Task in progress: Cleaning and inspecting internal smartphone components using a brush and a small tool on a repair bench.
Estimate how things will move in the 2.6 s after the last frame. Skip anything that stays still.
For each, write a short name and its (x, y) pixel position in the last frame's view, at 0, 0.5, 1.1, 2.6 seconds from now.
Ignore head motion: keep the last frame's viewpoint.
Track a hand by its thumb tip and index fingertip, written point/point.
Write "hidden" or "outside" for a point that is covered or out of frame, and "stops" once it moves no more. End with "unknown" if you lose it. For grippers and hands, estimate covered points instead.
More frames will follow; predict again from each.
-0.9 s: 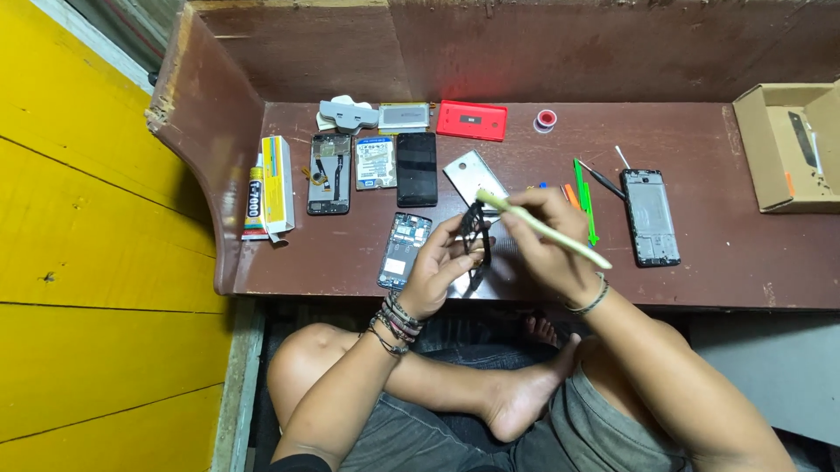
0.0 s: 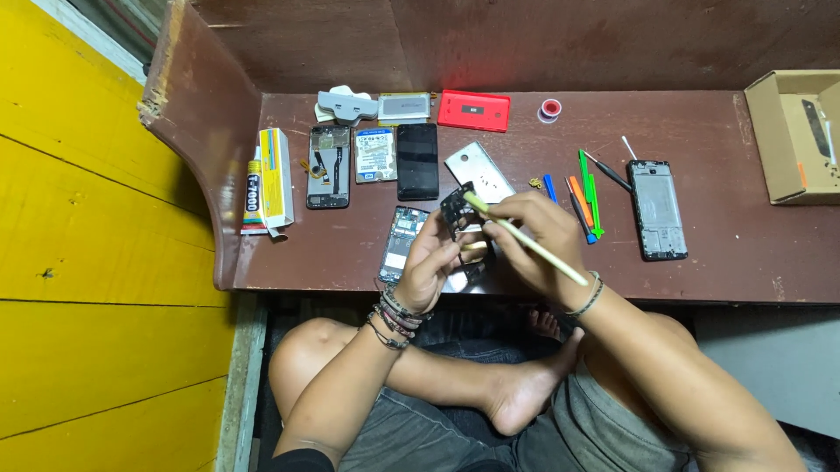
pale green toothbrush: (525, 239) (519, 246) (501, 260) (504, 251)
black plastic phone midframe: (466, 229) (437, 215) (420, 216) (456, 285)
left hand: (456, 248)/(458, 206) (429, 229)/(431, 195) (414, 233)/(410, 192) (450, 234)/(455, 195)
right hand: (489, 222)/(487, 214) (481, 251)/(480, 246) (470, 261)/(465, 256) (473, 250)/(467, 239)

